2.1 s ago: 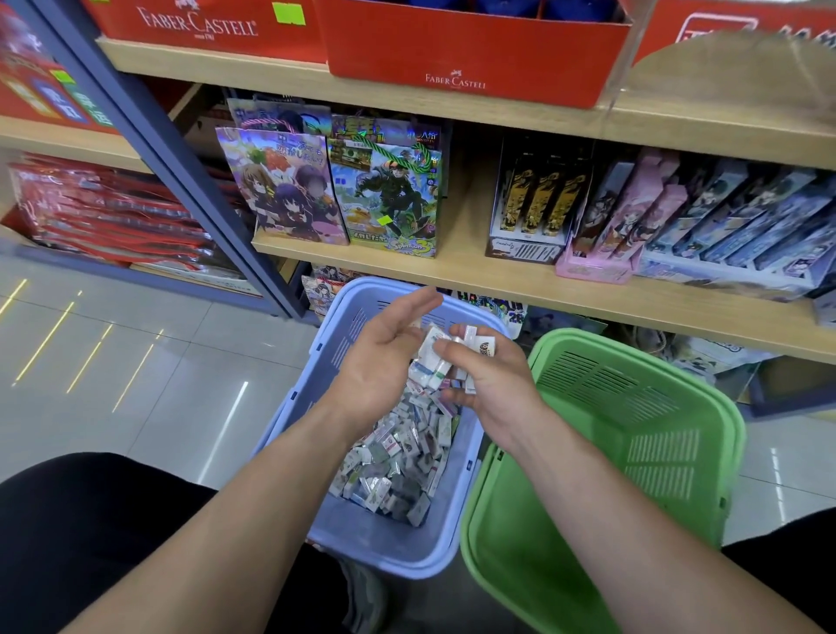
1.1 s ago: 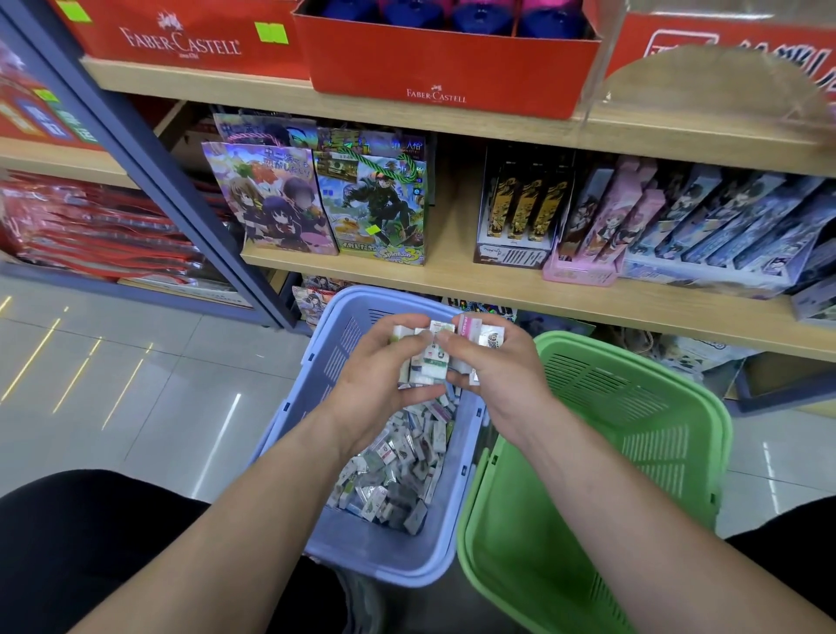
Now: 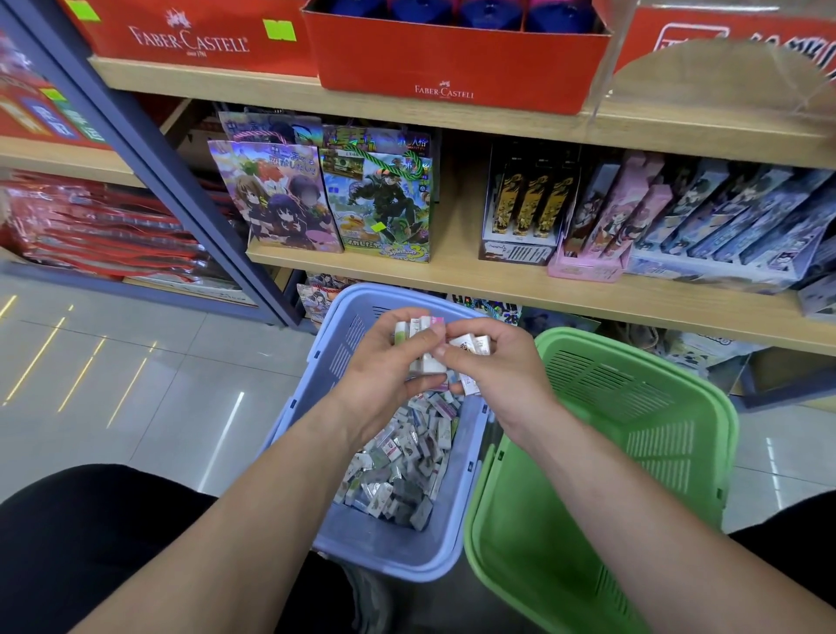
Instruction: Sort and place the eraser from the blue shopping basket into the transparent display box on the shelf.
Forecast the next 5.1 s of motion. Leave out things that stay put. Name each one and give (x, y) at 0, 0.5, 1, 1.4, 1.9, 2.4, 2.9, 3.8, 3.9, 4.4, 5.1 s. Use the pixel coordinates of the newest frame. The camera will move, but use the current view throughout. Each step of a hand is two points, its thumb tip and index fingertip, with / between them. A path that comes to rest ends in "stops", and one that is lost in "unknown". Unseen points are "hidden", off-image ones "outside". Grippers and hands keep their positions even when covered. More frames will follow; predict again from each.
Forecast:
white eraser with black print: (478, 353) (490, 361) (485, 370) (486, 363) (563, 336) (673, 299) outside outside outside stops
white eraser with dark picture: hidden (463, 343) (441, 342) (441, 335) hidden hidden hidden hidden hidden outside outside
eraser with bright pink label: (435, 340) (425, 351) (418, 344) (415, 328) (454, 311) (546, 305) (618, 92) outside outside outside outside
left hand: (445, 325)/(435, 317) (435, 329)/(441, 320) (444, 321)/(439, 315) (453, 325)/(437, 307) (509, 329)/(490, 295) (605, 328)/(592, 287) (711, 142)/(704, 47) outside outside outside outside
right hand: (431, 346)/(440, 333) (463, 348)/(458, 322) (443, 343)/(447, 333) (447, 348)/(452, 338) (563, 329)/(534, 300) (670, 282)/(645, 248) outside outside outside outside outside

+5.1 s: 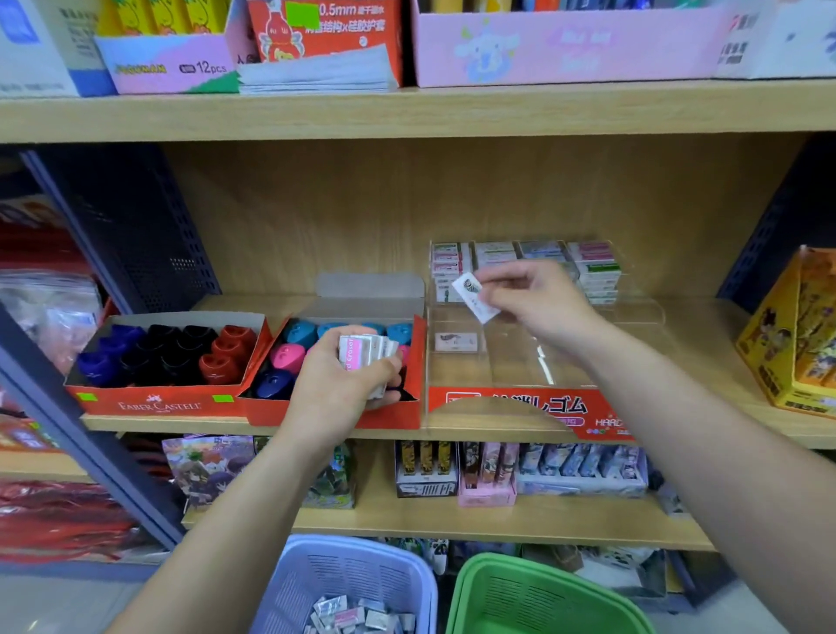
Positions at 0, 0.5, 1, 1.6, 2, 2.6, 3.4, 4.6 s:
white eraser with dark picture: (475, 297) (455, 330) stops
pink and white eraser: hidden hidden (430, 338) (466, 346) (508, 308) (507, 317) hidden (510, 343)
white eraser with blue stripe: hidden hidden hidden hidden hidden hidden (473, 322) (535, 316)
eraser with bright pink label: (353, 353) (335, 342) (390, 343) (384, 344) (375, 344) (404, 321) (437, 332) (436, 336)
white and lime green eraser: hidden hidden hidden hidden (361, 337) (390, 313) (420, 321) (422, 324)
left hand: (401, 358)/(380, 335) (379, 348)/(363, 329) (442, 353)/(415, 324) (430, 356)/(409, 325) (409, 357)/(397, 330) (428, 335)/(419, 309) (478, 351)/(461, 313) (463, 348)/(454, 313)
right hand: (482, 297)/(471, 279) (454, 310)/(442, 313) (435, 336)/(427, 327) (473, 353)/(467, 331) (515, 308)/(514, 288) (501, 313)/(500, 300) (481, 318)/(477, 302) (551, 323)/(550, 303)

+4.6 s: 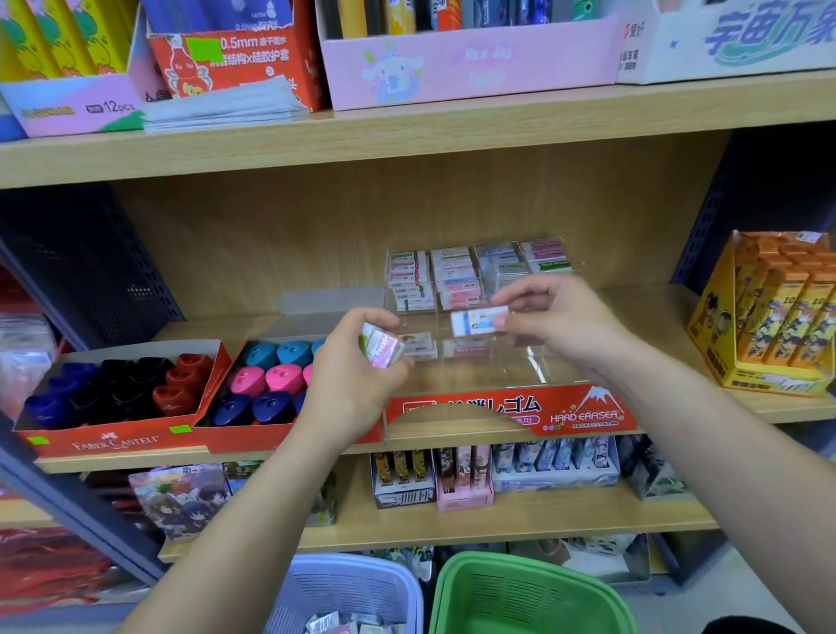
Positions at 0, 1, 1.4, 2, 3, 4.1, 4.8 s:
white eraser with blue stripe: (479, 320) (512, 331) (518, 343) stops
eraser with bright pink label: (383, 349) (425, 316) (434, 322) (473, 298) (462, 313) (456, 316) (469, 331)
white eraser with dark green stripe: hidden hidden hidden (420, 345) (392, 333) (406, 317) (395, 329)
white and lime green eraser: (367, 339) (410, 307) (416, 312) (408, 329) (379, 319) (400, 301) (384, 312)
left hand: (411, 358)/(398, 325) (442, 329)/(433, 298) (469, 336)/(443, 297) (446, 353)/(437, 329) (416, 334)/(406, 314) (421, 326)/(426, 300) (423, 333)/(411, 298)
right hand: (495, 326)/(492, 306) (514, 308)/(511, 316) (486, 299)/(477, 303) (482, 291)/(476, 281) (468, 301)/(467, 294) (457, 295)/(464, 301) (464, 294)/(458, 305)

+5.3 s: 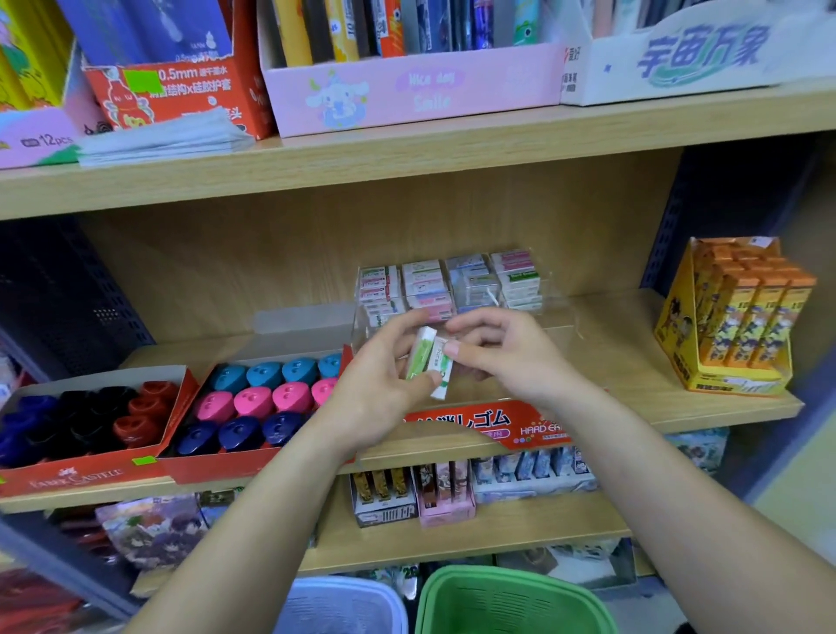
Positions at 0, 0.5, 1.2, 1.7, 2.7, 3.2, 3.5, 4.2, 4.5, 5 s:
white eraser with dark green stripe: (441, 367) (474, 336) (481, 318) (489, 344) (489, 344) (489, 344) (489, 344) (489, 344) hidden hidden
white and lime green eraser: (421, 353) (419, 349) (397, 351) (420, 343) (509, 313) (536, 333) (535, 346) (535, 346) hidden hidden
left hand: (439, 374)/(434, 311) (439, 369)/(431, 326) (407, 364)/(405, 328) (426, 355)/(424, 325) (449, 359)/(444, 323) (489, 368)/(470, 327) (487, 370)/(470, 327) (312, 625)/(313, 619) outside outside
right hand: (443, 347)/(444, 328) (487, 328)/(489, 326) (486, 302)/(482, 305) (479, 297)/(469, 296) (522, 312)/(514, 301) (538, 316)/(531, 321) (535, 313)/(524, 323) (342, 589)/(343, 551) outside outside

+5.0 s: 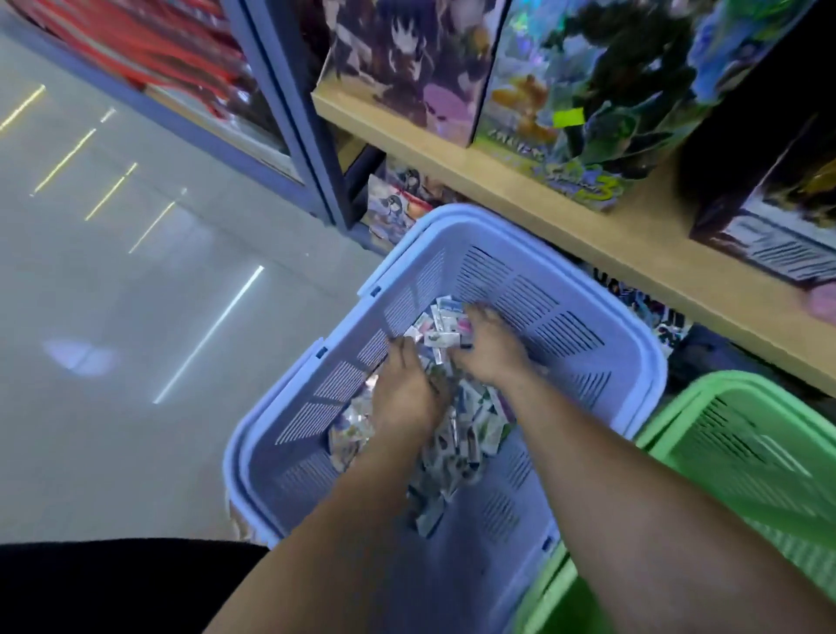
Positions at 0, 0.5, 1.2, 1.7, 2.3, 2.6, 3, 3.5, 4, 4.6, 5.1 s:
white eraser with magenta stripe: hidden hidden hidden hidden hidden (473, 326) (491, 325) (525, 322) (597, 394) (643, 402) (627, 398)
white eraser with blue edge: hidden hidden hidden hidden hidden hidden hidden (492, 338) (545, 388) (578, 381) (576, 394)
handful of wrapped white erasers: hidden hidden hidden hidden (428, 349) (428, 349) (428, 347) (458, 340) (474, 383) (512, 380) (515, 367)
left hand: (446, 376)/(409, 341) (450, 366)/(399, 337) (456, 357)/(399, 339) (445, 362)/(414, 339) (454, 359)/(422, 343) (444, 366)/(421, 348) (436, 344)/(422, 339) (484, 351)/(466, 330) (537, 435)/(490, 351) (558, 437)/(558, 354) (554, 411)/(575, 342)
right hand: (447, 351)/(465, 310) (444, 345)/(470, 312) (438, 327)/(451, 330) (448, 331)/(454, 307) (452, 336)/(460, 319) (462, 330)/(467, 313) (447, 332)/(454, 327) (502, 333)/(499, 316) (562, 414)/(548, 383) (591, 403)/(591, 371) (590, 400)/(582, 374)

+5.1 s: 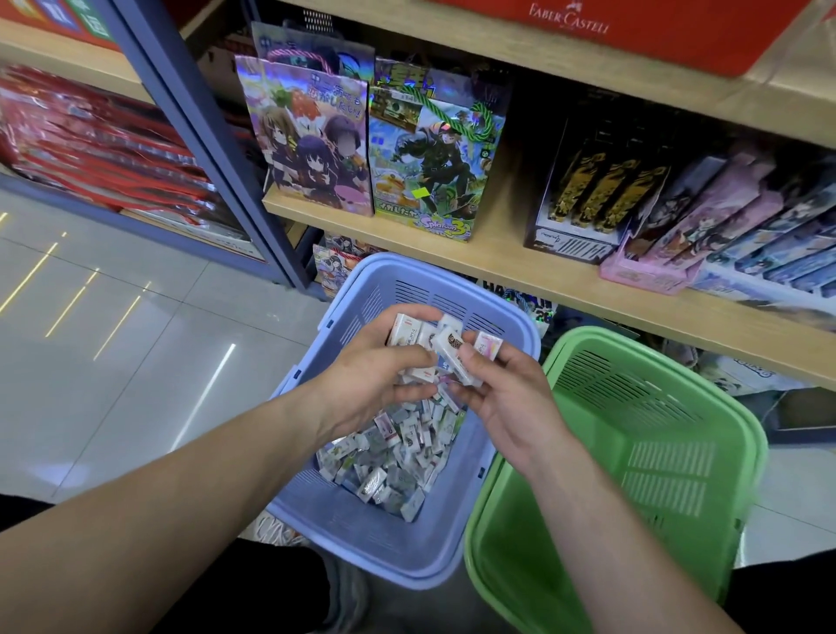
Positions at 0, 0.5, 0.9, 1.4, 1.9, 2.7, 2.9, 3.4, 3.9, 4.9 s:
white eraser with magenta stripe: (486, 348) (496, 352) (467, 353) (509, 344) (745, 267) outside outside outside stops
white eraser with blue edge: (452, 350) (449, 343) (426, 340) (462, 326) (682, 227) outside outside outside outside outside
handful of wrapped white erasers: (411, 341) (417, 338) (404, 338) (436, 316) (634, 199) outside outside outside hidden outside
left hand: (438, 361)/(444, 319) (459, 361)/(450, 322) (441, 339)/(436, 313) (478, 333)/(472, 302) (720, 244)/(700, 188) outside outside outside unknown
right hand: (458, 351)/(455, 338) (457, 339)/(463, 343) (450, 360)/(441, 338) (499, 338)/(503, 301) (746, 249)/(782, 211) outside outside outside outside outside

